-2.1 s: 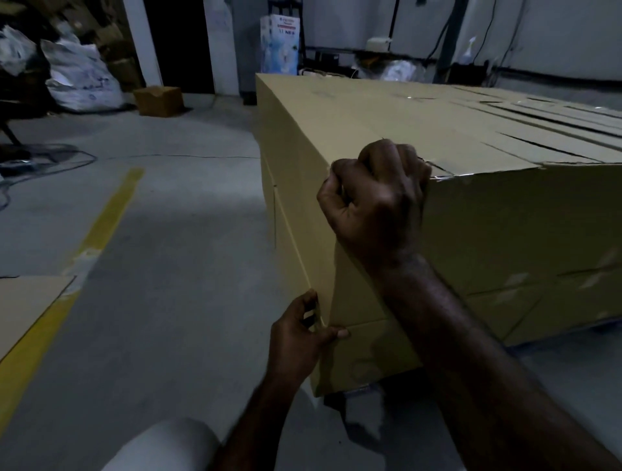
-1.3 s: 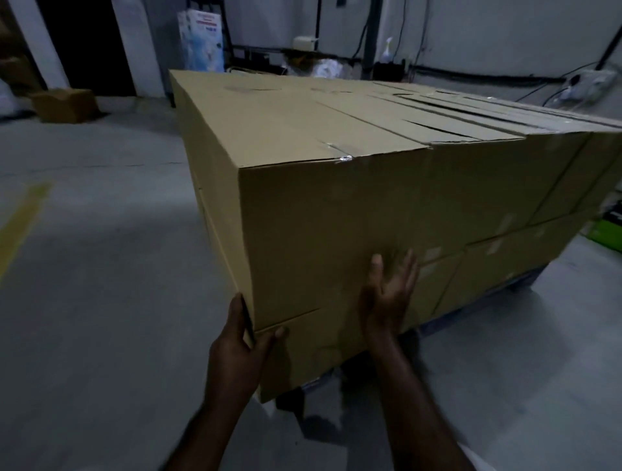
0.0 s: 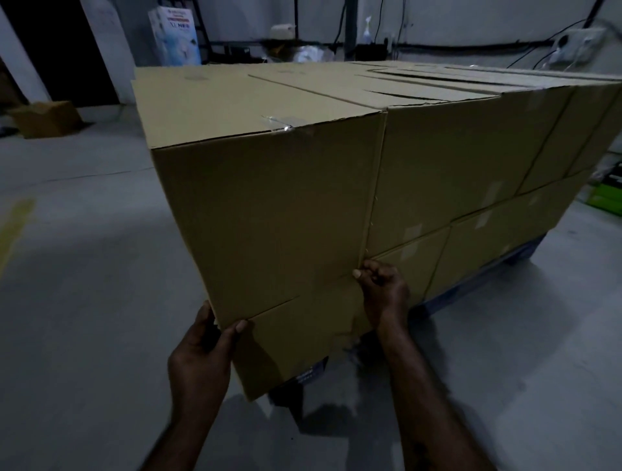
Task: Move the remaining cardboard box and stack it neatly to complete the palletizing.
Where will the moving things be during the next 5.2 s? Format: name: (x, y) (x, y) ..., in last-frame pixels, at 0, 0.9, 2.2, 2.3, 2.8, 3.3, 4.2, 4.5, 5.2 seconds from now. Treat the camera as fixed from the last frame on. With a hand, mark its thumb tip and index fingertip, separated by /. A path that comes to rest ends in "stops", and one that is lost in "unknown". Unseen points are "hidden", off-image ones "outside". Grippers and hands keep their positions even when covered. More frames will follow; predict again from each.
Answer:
long brown taped cardboard box: (258, 185) (261, 189) (259, 193) (256, 192) (237, 186) (215, 177) stops
left hand: (240, 327)/(223, 301) (238, 326)/(212, 306) (232, 330)/(216, 320) (233, 329)/(215, 320) (232, 331)/(212, 324) (403, 227)/(399, 222) (413, 109)/(393, 99) (413, 104)/(395, 100) (416, 112)/(397, 102)
right hand: (354, 271)/(364, 264) (357, 269)/(361, 264) (358, 271)/(361, 266) (355, 271)/(359, 267) (357, 267)/(359, 267) (402, 227)/(399, 227) (453, 212)/(448, 215) (472, 192)/(452, 205) (478, 191)/(462, 204)

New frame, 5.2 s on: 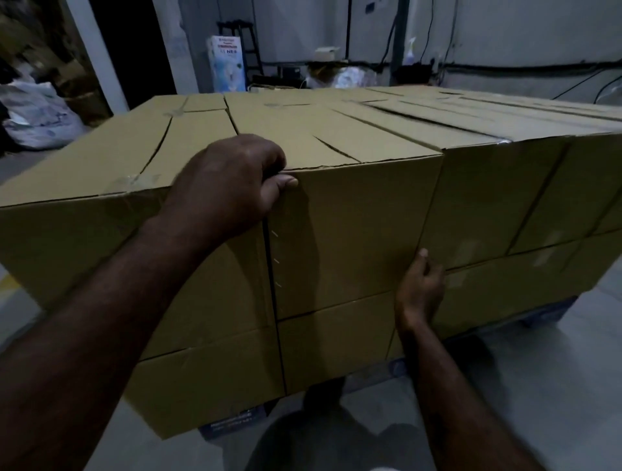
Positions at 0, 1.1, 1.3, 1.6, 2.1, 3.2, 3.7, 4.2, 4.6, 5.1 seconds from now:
left hand: (294, 176)/(283, 162) (368, 140)/(358, 151) (307, 128)/(276, 129) (293, 142)/(270, 139) (145, 100)/(149, 110) (135, 123)/(143, 140) (134, 109)/(141, 133) (135, 117)/(142, 142) (136, 117)/(142, 140) (147, 89)/(145, 95)
right hand: (430, 252)/(420, 262) (421, 128)/(432, 146) (377, 122)/(404, 125) (329, 141)/(356, 139) (196, 117)/(225, 115) (185, 106)/(212, 109) (187, 101)/(215, 101) (190, 109)/(221, 108) (186, 108)/(220, 108) (176, 100)/(204, 103)

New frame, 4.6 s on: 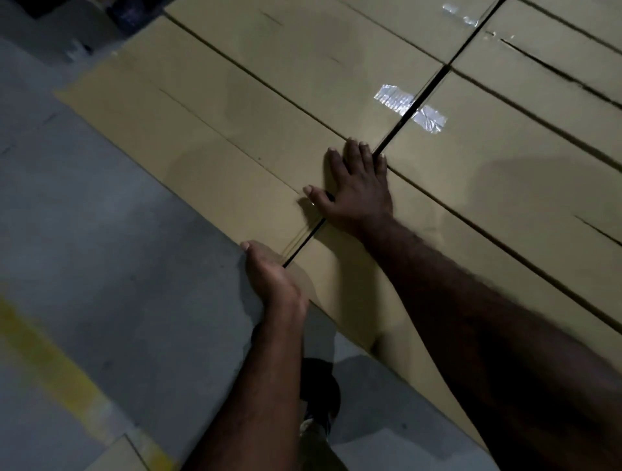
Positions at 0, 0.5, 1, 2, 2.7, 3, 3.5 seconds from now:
left hand: (249, 245)/(251, 253) (207, 181)/(178, 177) (162, 27)/(145, 20) (185, 18)/(176, 8) (324, 151)/(330, 127) (360, 113)/(363, 81) (377, 101)/(371, 74)
right hand: (310, 187)/(335, 148) (284, 180)/(304, 149) (243, 110)/(270, 84) (238, 78)/(270, 65) (350, 151)/(393, 151) (406, 128)/(444, 125) (413, 125)/(453, 114)

